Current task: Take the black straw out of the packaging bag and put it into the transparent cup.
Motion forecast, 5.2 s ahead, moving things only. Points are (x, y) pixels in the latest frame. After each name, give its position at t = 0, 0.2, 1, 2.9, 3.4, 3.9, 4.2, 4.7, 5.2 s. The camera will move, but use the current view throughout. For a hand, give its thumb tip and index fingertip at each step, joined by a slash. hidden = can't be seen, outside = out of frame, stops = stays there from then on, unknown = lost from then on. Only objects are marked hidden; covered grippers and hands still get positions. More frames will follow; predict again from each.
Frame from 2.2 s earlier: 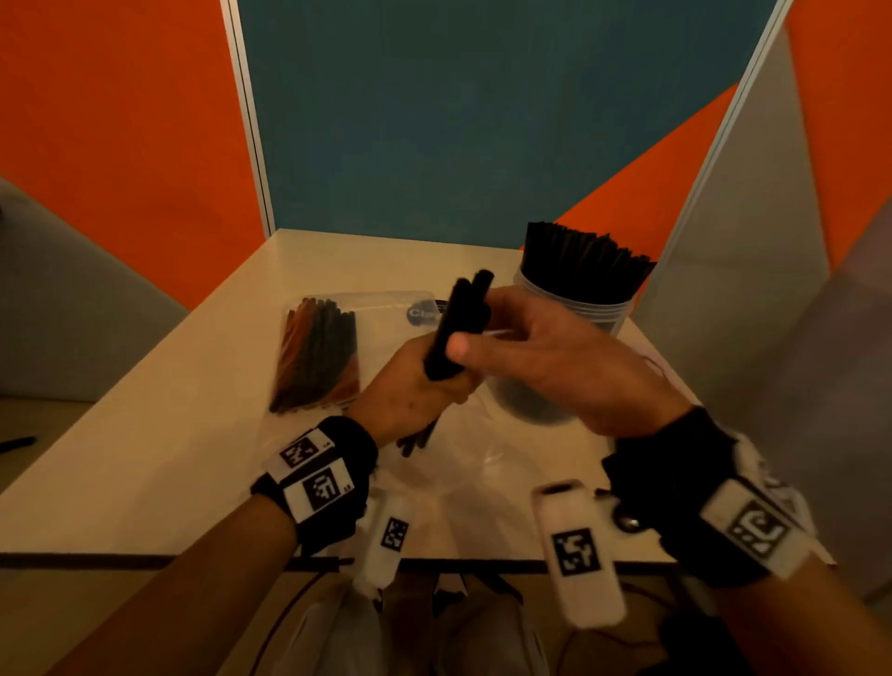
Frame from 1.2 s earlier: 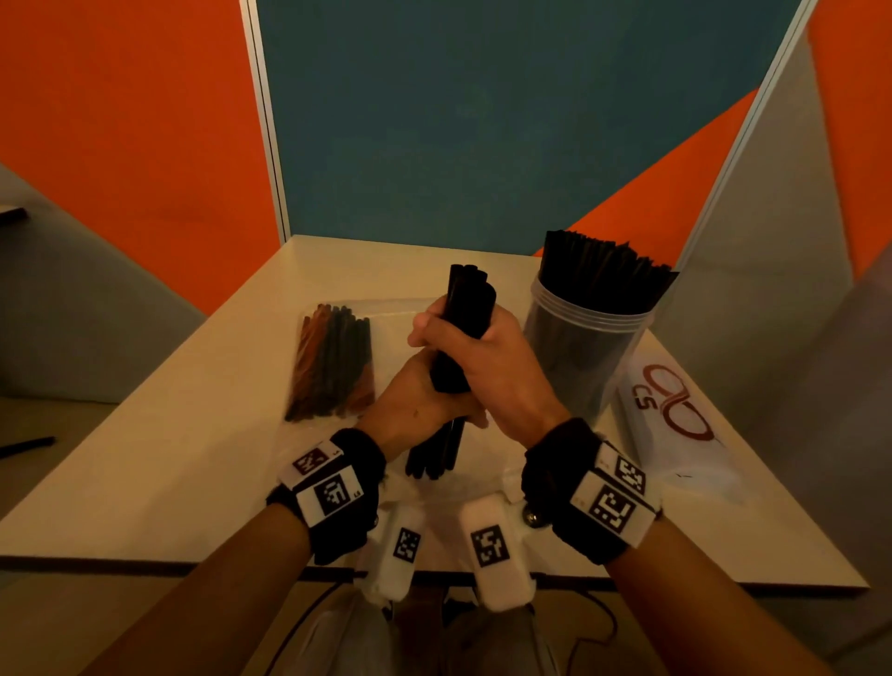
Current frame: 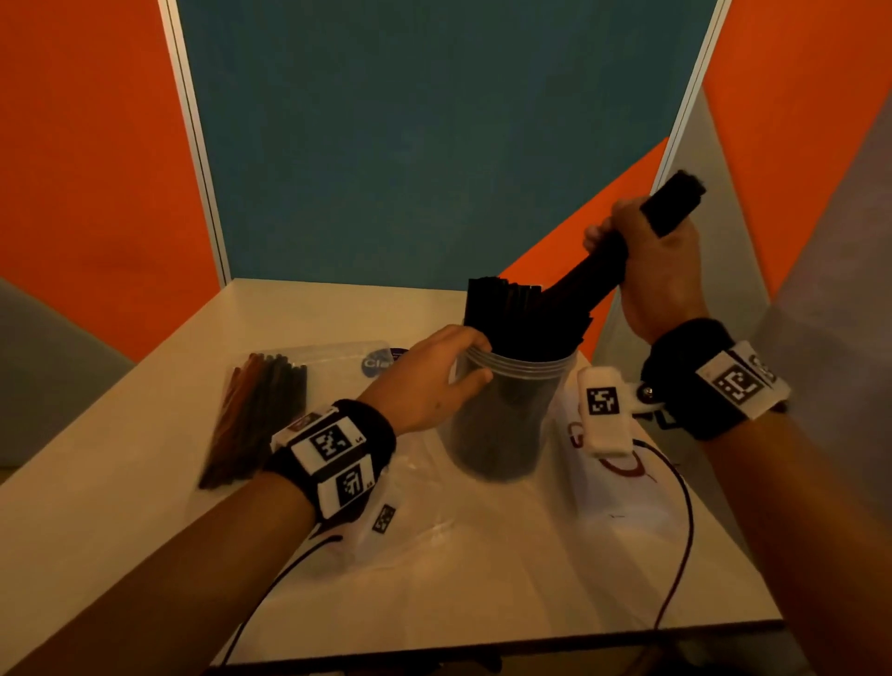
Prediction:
bunch of black straws: (613, 258) (568, 272) (522, 292) hidden hidden hidden hidden hidden hidden
bunch of black straws: hidden hidden hidden hidden hidden hidden (314, 468) (391, 464) (348, 418)
clear plastic packaging bag: (334, 390) (334, 390) (334, 390) (346, 414) (347, 415) (352, 413) (332, 433) (321, 409) (321, 409)
left hand: (492, 366)/(493, 340) (514, 366)/(493, 333) (539, 305)/(488, 252) (295, 415)/(332, 392) (281, 411)/(317, 394) (287, 421)/(321, 406) (287, 444)/(331, 409) (406, 483)/(416, 431) (389, 446)/(395, 433)
right hand: (617, 212)/(618, 218) (531, 269)/(543, 270) (521, 332)/(528, 294) unknown

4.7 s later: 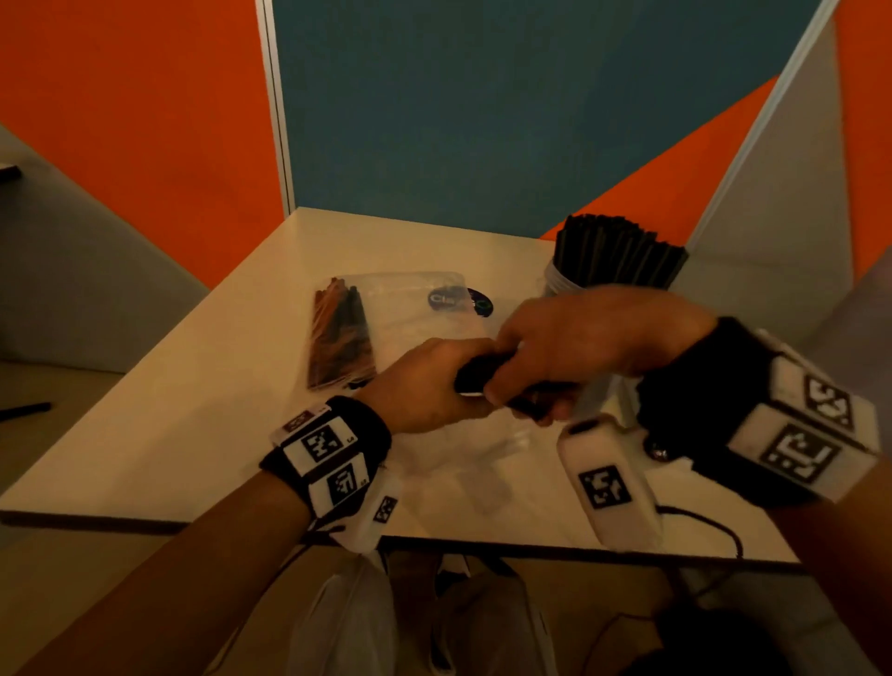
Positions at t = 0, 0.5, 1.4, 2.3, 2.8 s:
bunch of black straws: (495, 379) (459, 333) (465, 338) (699, 203) (667, 226)
large transparent cup with black straws: (578, 286) (578, 286) (578, 286) (596, 348) (596, 349)
left hand: (502, 400)/(512, 355) (489, 364)/(502, 351) (501, 374)/(505, 356) (583, 330)/(591, 286) (586, 336)/(591, 288)
right hand: (481, 395)/(501, 399) (425, 316)/(439, 292) (439, 274)/(445, 281) (660, 196)/(685, 178) (627, 211)/(665, 158)

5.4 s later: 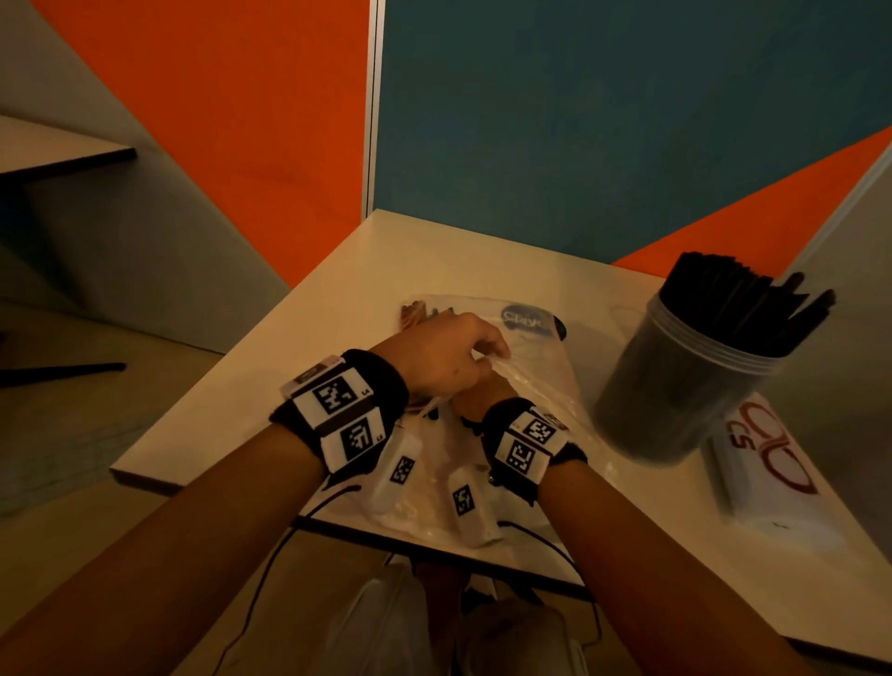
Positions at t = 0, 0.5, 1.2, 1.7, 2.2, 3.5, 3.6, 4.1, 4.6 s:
bunch of black straws: hidden (517, 414) (601, 366) (577, 391) (859, 228) (762, 306) hidden hidden hidden
clear plastic packaging bag: (502, 371) (477, 370) (496, 326) stops
large transparent cup with black straws: (679, 386) (679, 386) (679, 386) (679, 386) (679, 386) (703, 394) (704, 395) (686, 397) (679, 399)
left hand: (488, 363)/(509, 354) (490, 425)/(511, 377) (637, 373)/(643, 359) (615, 421)/(630, 382) (732, 351)/(703, 296) (697, 337)/(710, 318) (711, 320)/(706, 294) (766, 306)/(701, 225) (775, 256)/(732, 232)
right hand: (471, 383)/(486, 390) (545, 444)/(536, 438) (620, 351)/(623, 276) (552, 349)/(556, 328) (869, 158)/(866, 180) (761, 275)/(756, 252) (760, 280)/(779, 236) (743, 333)/(762, 278) (743, 283)/(760, 268)

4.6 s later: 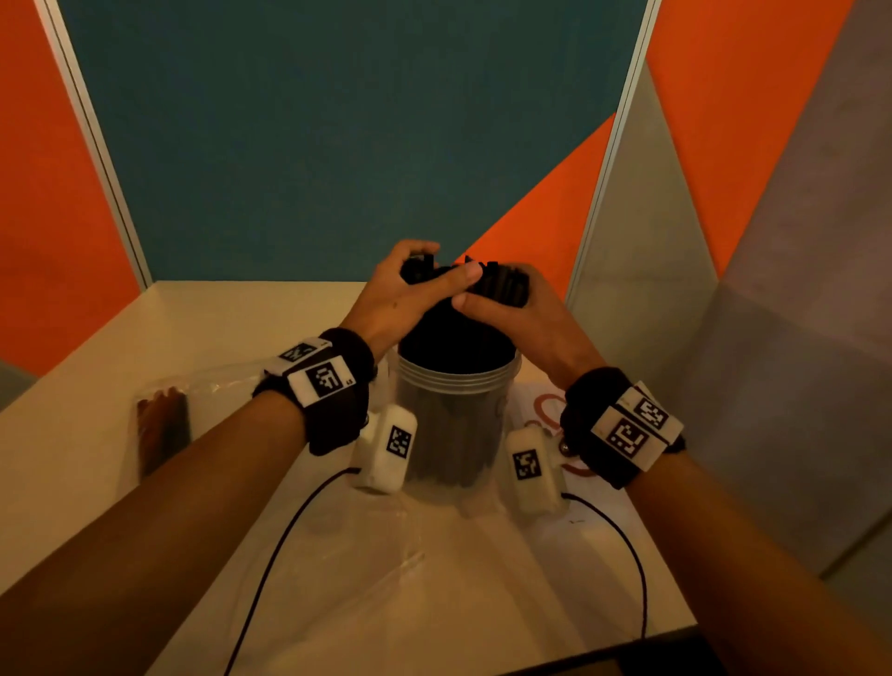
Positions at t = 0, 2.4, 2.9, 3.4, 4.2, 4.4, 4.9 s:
bunch of black straws: (163, 435) hidden (277, 500) (339, 511) (405, 426) (361, 412) (409, 447)
clear plastic packaging bag: (223, 397) (176, 457) (190, 473) (237, 475) (195, 487) stops
left hand: (471, 265)/(444, 245) (219, 476)/(241, 442) (205, 421)/(240, 450) (270, 451)/(269, 433) (414, 478)/(412, 453) (406, 435)/(396, 441) (449, 491)/(446, 428)

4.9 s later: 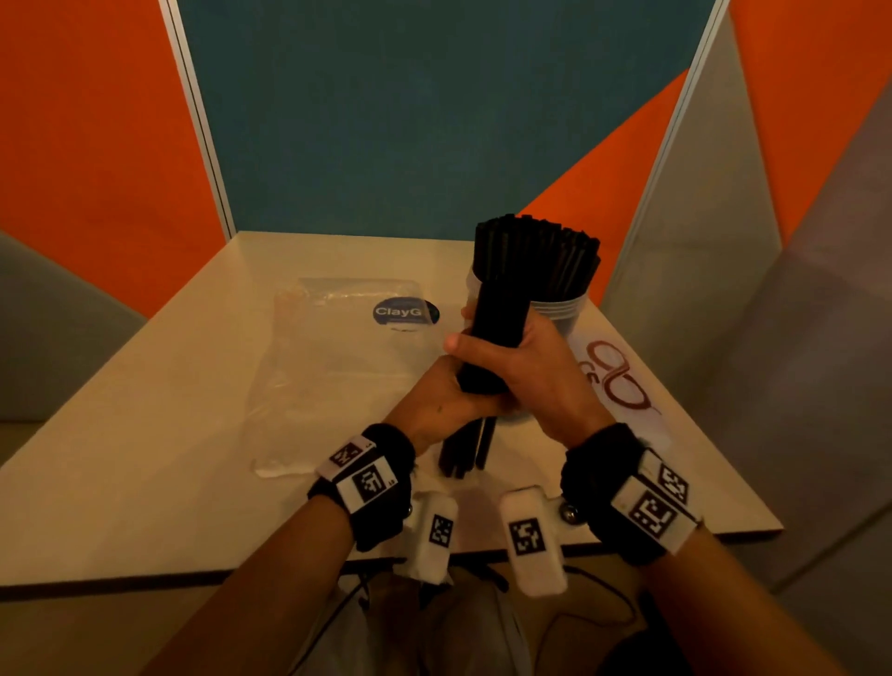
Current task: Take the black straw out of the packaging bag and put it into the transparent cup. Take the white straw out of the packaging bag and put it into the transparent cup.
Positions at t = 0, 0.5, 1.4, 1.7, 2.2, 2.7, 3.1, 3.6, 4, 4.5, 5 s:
bunch of black straws: (488, 360) (631, 183) (546, 249) hidden hidden hidden hidden hidden hidden hidden hidden
clear plastic packaging bag: (348, 376) (348, 376) (348, 376) (348, 376) (348, 376) (348, 376) (354, 337) (281, 339) stops
large transparent cup with black straws: (544, 321) (544, 321) (521, 346) (521, 349) (518, 351) (507, 349) (509, 345) (439, 341) (411, 334) (419, 324) (442, 314)
small transparent cup: hidden hidden hidden hidden hidden hidden hidden (547, 273) (534, 274) (534, 282) (527, 313)
left hand: (522, 394)/(522, 344) (521, 315)/(502, 276) (539, 284)/(482, 208) (554, 298)/(483, 207) (540, 241)/(496, 197) (504, 245)/(456, 215) (422, 401)/(418, 352) (414, 375)/(383, 315) (409, 349)/(365, 302) (420, 335)/(379, 291) (442, 326)/(404, 285)
right hand: (451, 340)/(463, 316) (608, 141)/(607, 148) (547, 186)/(606, 102) (533, 223)/(527, 202) (534, 257)/(556, 229) (514, 287)/(559, 235) (516, 330)/(560, 247) (428, 314)/(482, 241) (525, 236)/(517, 241) (567, 268)/(546, 268) (542, 302)/(532, 286)

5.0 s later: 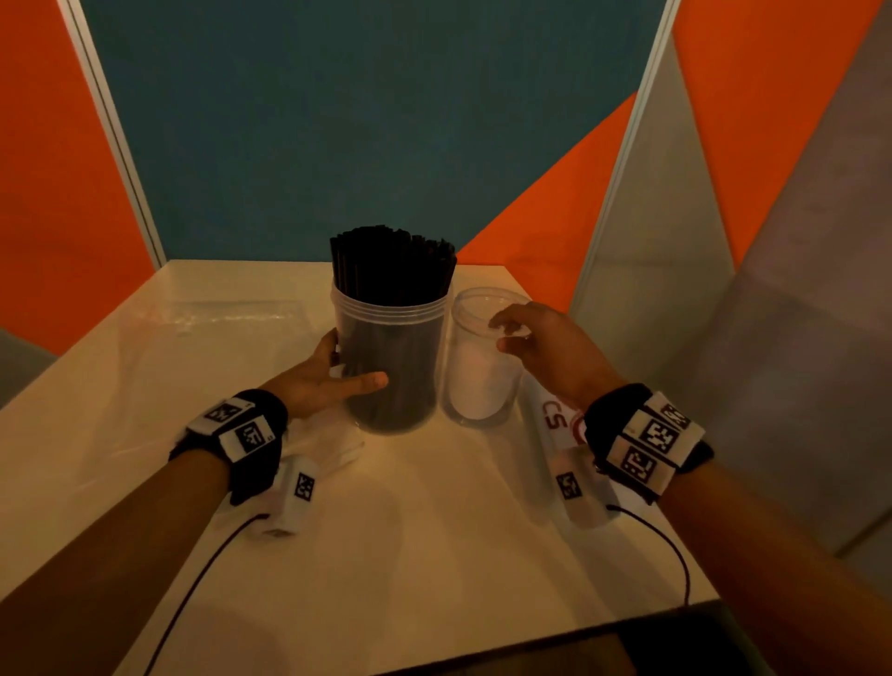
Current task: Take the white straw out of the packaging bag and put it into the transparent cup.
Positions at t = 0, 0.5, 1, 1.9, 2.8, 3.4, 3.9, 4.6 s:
white straw packet with red logo: (562, 425) (584, 452) (466, 560) (282, 578) (415, 575) (429, 578) (446, 584) (423, 583)
left hand: (389, 373)/(347, 324) (372, 402)/(337, 350) (449, 471)/(447, 411) (469, 491)/(462, 488) (331, 490)/(348, 483) (339, 489)/(329, 505) (357, 501)/(349, 511) (340, 539)/(339, 534)
right hand: (501, 342)/(489, 323) (572, 453)/(591, 455) (521, 556)/(495, 460) (465, 494)/(480, 472) (478, 559)/(459, 513) (444, 598)/(416, 597) (370, 540)/(364, 490) (389, 527)/(376, 495)

